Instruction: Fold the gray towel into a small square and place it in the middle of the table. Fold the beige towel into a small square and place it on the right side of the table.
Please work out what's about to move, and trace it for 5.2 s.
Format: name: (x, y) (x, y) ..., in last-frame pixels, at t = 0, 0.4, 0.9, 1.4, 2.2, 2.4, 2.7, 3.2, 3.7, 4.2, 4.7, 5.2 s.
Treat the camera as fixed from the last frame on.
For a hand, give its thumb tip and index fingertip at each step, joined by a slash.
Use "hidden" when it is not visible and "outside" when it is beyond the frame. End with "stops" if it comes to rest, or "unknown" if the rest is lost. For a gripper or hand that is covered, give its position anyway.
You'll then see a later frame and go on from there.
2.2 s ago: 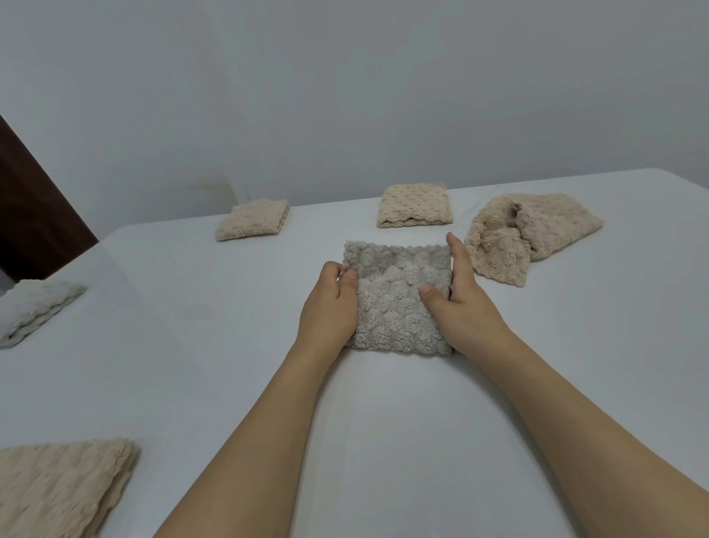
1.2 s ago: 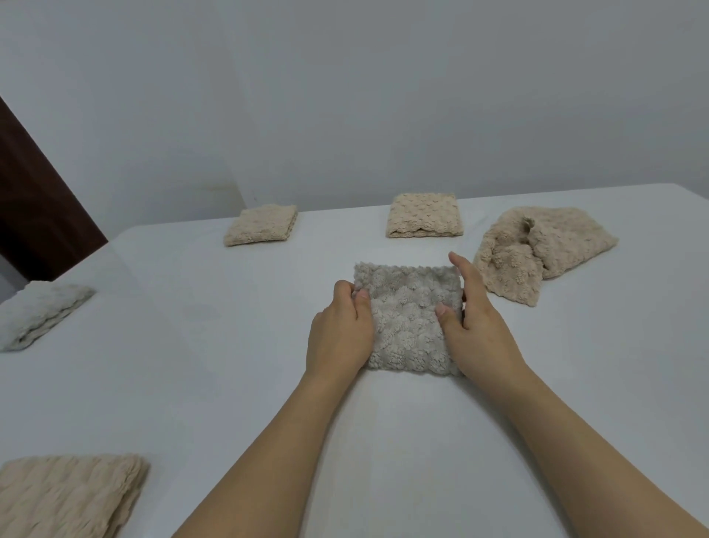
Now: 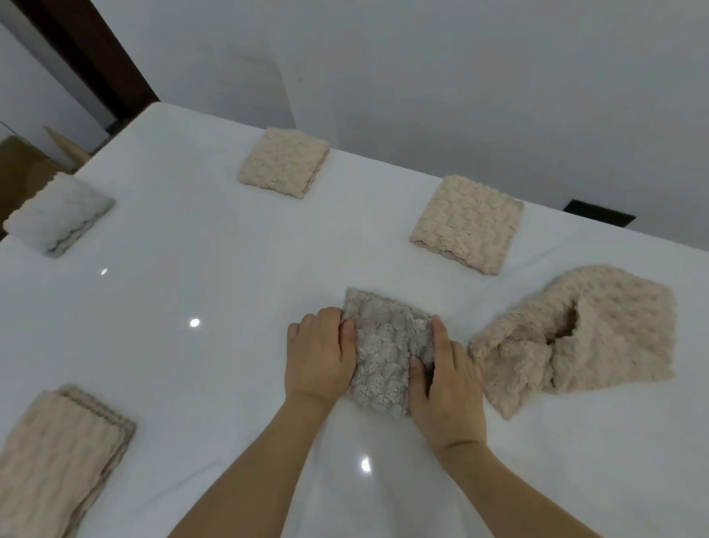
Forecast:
gray textured towel: (388, 352) (389, 347) (380, 449) outside outside stops
beige textured towel: (578, 333) (578, 333) (578, 333) (578, 333) (578, 333) (582, 330) (576, 324) (578, 325) (595, 378) (566, 422) (562, 372) (553, 377)
left hand: (343, 319)/(343, 335) (344, 315)/(342, 324) (335, 409)/(331, 426) outside (459, 423)/(442, 379) (528, 392)/(506, 340) (498, 375)/(494, 346) (503, 369)/(498, 340) (495, 381)/(513, 392) (519, 326)/(514, 327) (502, 400)/(511, 367) (505, 439)/(498, 427)
right hand: (417, 358)/(438, 317) (415, 356)/(438, 311) (416, 471)/(418, 441) outside (581, 418)/(585, 383) (605, 385)/(608, 344) (592, 381)/(593, 336) (616, 369)/(610, 324) (669, 436)/(657, 418) outside (696, 383)/(680, 377) (691, 426)/(668, 414)

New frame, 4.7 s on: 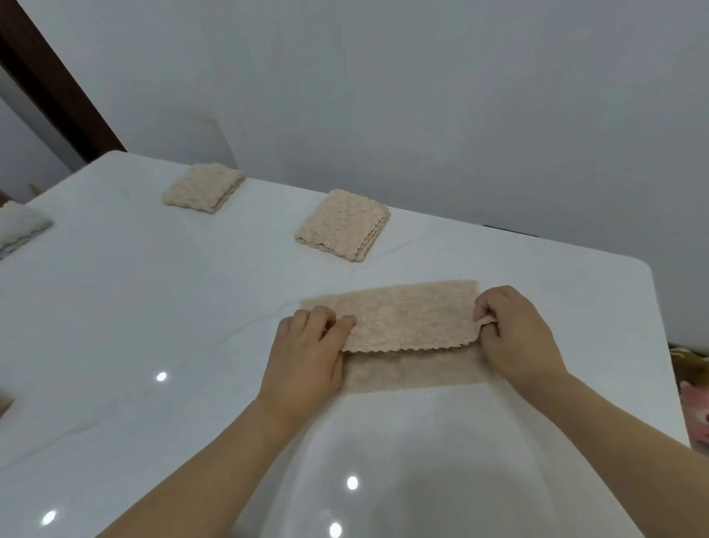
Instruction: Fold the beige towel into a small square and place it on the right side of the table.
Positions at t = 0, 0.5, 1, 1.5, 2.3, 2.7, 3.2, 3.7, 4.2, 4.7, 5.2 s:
beige textured towel: (401, 333) (397, 340) (394, 337) (399, 324) (415, 362) (410, 354) (408, 347) (407, 337) (411, 332) (408, 335) (401, 358)
left hand: (329, 346)/(345, 322) (339, 387)/(337, 379) (333, 384)/(343, 374) (305, 327)/(328, 326) (322, 323)/(333, 325) (338, 321)/(332, 321) (343, 328)/(342, 316) (415, 367)/(400, 324) (412, 373)/(388, 322) (359, 399)/(375, 346) (340, 406)/(360, 396)
right hand: (496, 327)/(477, 320) (493, 363)/(481, 358) (475, 389)/(471, 360) (453, 370)/(443, 350) (475, 290)/(488, 318) (479, 291)/(487, 296) (467, 278)/(478, 288) (466, 280)/(478, 281) (431, 325)/(434, 299) (444, 322)/(456, 290) (453, 319)/(463, 304)

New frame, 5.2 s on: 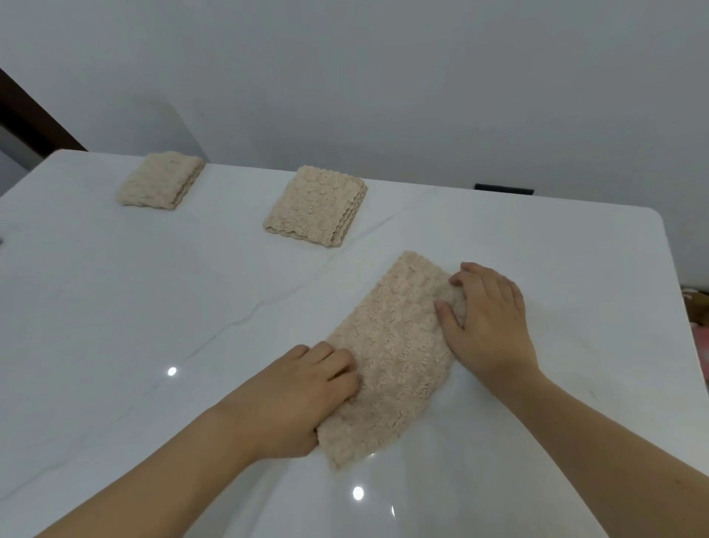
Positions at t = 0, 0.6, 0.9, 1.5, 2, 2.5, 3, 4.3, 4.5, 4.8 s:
beige textured towel: (390, 353) (427, 322) (418, 320) (422, 318) (419, 318) (422, 316) (417, 312) (407, 303) (406, 303) (407, 309)
left hand: (326, 415)/(348, 401) (438, 285)/(431, 264) (409, 276)/(393, 282) (401, 268)/(401, 271) (402, 262)/(397, 277) (405, 283)/(391, 304) (390, 295)/(362, 306) (411, 364)/(399, 334) (422, 366)/(399, 333) (419, 329)/(403, 324)
right hand: (444, 302)/(455, 283) (494, 275)/(478, 306) (464, 294)/(470, 308) (468, 295)/(466, 305) (467, 289)/(465, 301) (467, 292)/(468, 300) (466, 291)/(466, 301) (457, 293)/(462, 304) stops

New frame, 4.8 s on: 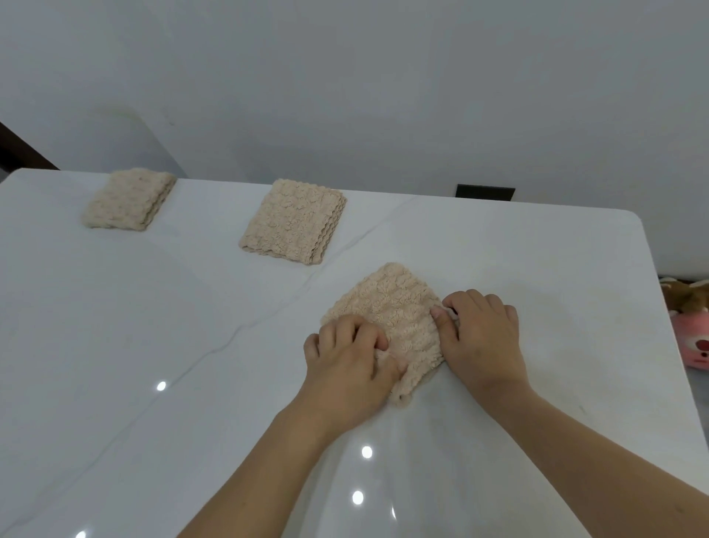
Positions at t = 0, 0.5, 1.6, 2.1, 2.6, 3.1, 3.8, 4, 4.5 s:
beige textured towel: (390, 327) (398, 329) (451, 381) (542, 390) (543, 402) (540, 409) (539, 406) (530, 408) (524, 403)
left hand: (403, 350)/(387, 344) (381, 307)/(361, 294) (430, 372)/(425, 405) (573, 401)/(554, 426) (583, 442)/(521, 388) (579, 438)/(521, 384) stops
right hand: (441, 307)/(449, 318) (439, 308)/(449, 309) (524, 350)/(511, 349) (652, 368)/(629, 365) (619, 383)/(561, 337) (618, 378)/(560, 334) (617, 379)/(560, 334) (616, 380)/(561, 335) (627, 383)/(562, 335)

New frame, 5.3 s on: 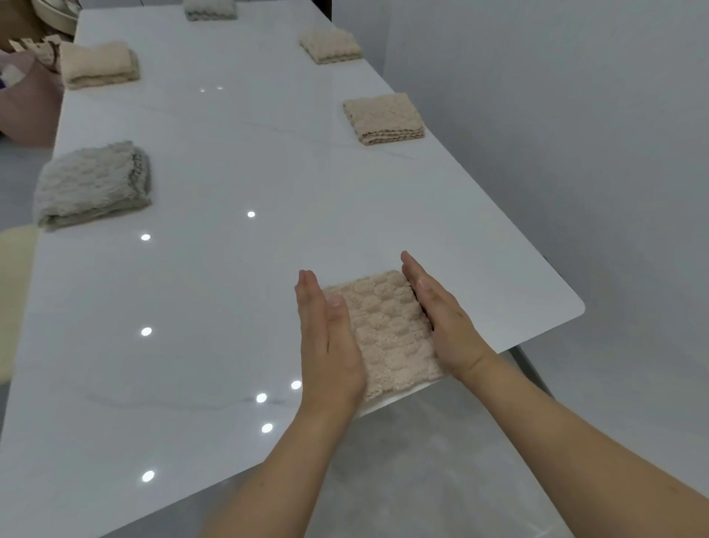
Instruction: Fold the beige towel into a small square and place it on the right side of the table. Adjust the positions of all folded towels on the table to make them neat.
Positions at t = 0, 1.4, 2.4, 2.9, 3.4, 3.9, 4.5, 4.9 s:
gray textured towel: (93, 184) (93, 184) (93, 184) (107, 184) (89, 184) (79, 178) (60, 162) (52, 162)
left hand: (330, 297)/(309, 268) (388, 289)/(409, 278) (195, 182)/(208, 163) (69, 145)/(71, 131) (30, 151)/(36, 144) (38, 143)/(48, 129) (97, 124)/(133, 132) (105, 142)/(141, 142)
right hand: (415, 278)/(403, 257) (429, 356)/(470, 356) (251, 207)/(278, 187) (144, 159)/(158, 143) (110, 149)/(132, 141) (131, 150)/(151, 143) (114, 177)/(155, 180) (115, 174)/(155, 176)

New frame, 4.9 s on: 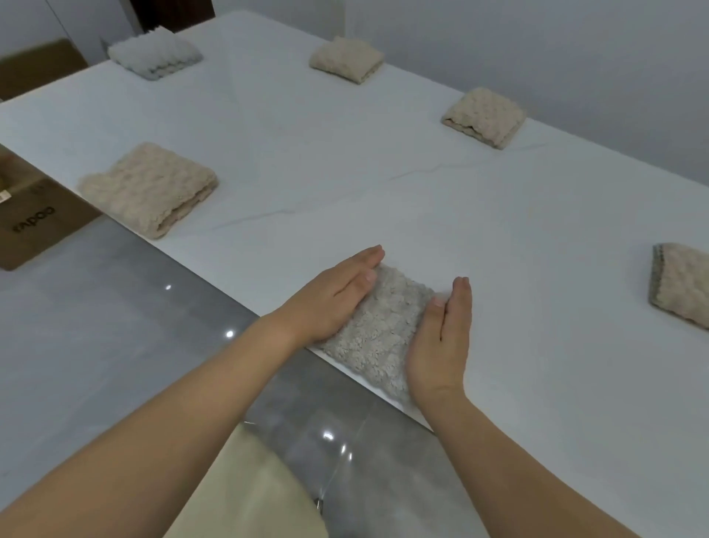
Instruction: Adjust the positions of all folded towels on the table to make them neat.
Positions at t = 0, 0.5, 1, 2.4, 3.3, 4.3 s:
gray textured towel: (379, 331) (393, 319) stops
left hand: (369, 274)/(379, 252) (365, 246)/(354, 213) (502, 193)/(483, 155) (479, 98)/(448, 101) (455, 78)/(448, 81) (463, 82)/(451, 80)
right hand: (443, 300)/(462, 278) (484, 275)/(494, 245) (573, 213)/(559, 182) (509, 82)/(492, 82) (538, 101)/(541, 99) (521, 99)/(531, 100)

